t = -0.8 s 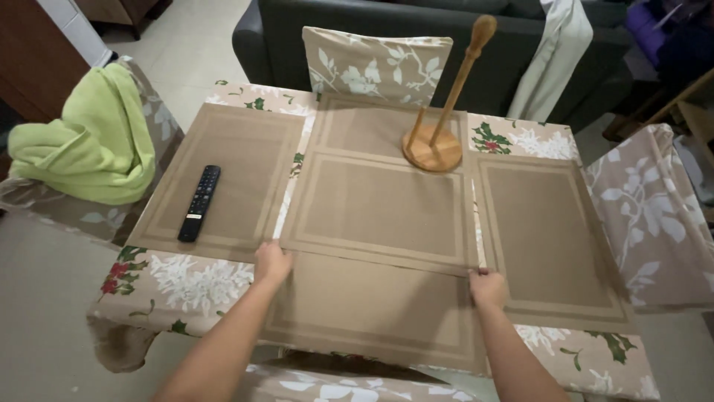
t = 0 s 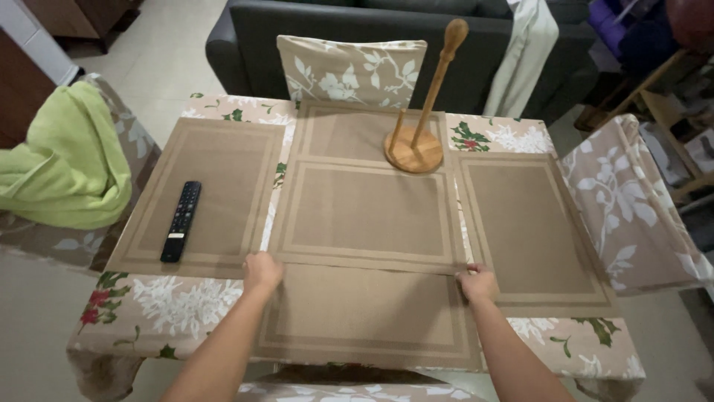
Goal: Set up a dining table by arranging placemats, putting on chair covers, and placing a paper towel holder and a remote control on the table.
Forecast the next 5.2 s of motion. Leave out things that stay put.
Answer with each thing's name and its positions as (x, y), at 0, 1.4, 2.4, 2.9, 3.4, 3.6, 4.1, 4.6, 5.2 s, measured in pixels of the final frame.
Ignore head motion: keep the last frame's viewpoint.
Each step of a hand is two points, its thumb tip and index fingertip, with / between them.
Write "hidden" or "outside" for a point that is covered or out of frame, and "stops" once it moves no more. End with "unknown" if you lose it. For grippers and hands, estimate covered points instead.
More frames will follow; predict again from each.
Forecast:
tan bordered placemat: (369, 315) (374, 331) stops
tan bordered placemat: (529, 228) (564, 231) (552, 228) (553, 226) (543, 227) (545, 228) (546, 246) stops
left hand: (277, 264)/(269, 265) (536, 263)/(510, 249) (534, 249)/(511, 240) (543, 249)/(519, 238) (529, 253)/(507, 236) (525, 263)/(506, 238) (535, 299)/(529, 277) (446, 354)/(450, 334) (384, 385)/(387, 367)
right hand: (457, 274)/(470, 267) (637, 271)/(659, 253) (627, 271)/(648, 252) (628, 273)/(651, 251) (623, 277)/(646, 256) (613, 277)/(635, 253) (576, 289)/(581, 262) (482, 345)/(476, 314) (383, 396)/(375, 369)

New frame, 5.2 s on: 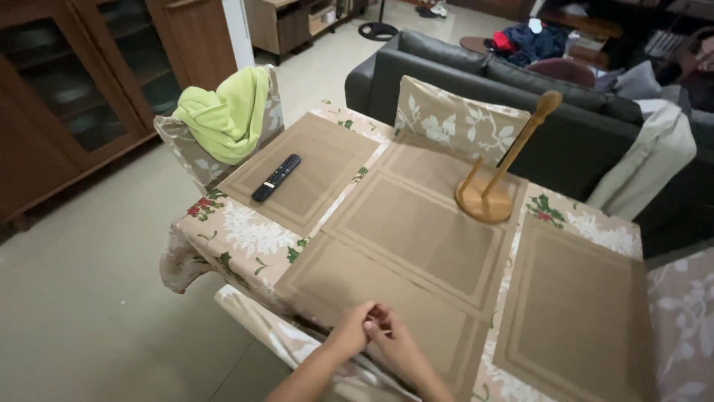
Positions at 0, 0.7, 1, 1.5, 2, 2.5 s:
left hand: (373, 322)/(381, 311) (375, 310)/(380, 306) (374, 309)/(377, 302) (382, 309)/(376, 310) (366, 295)/(364, 308) (369, 298)/(372, 302)
right hand: (369, 325)/(371, 309) (378, 313)/(376, 307) (378, 316)/(377, 307) (381, 320)/(387, 304) (364, 324)/(372, 299) (361, 321)/(366, 302)

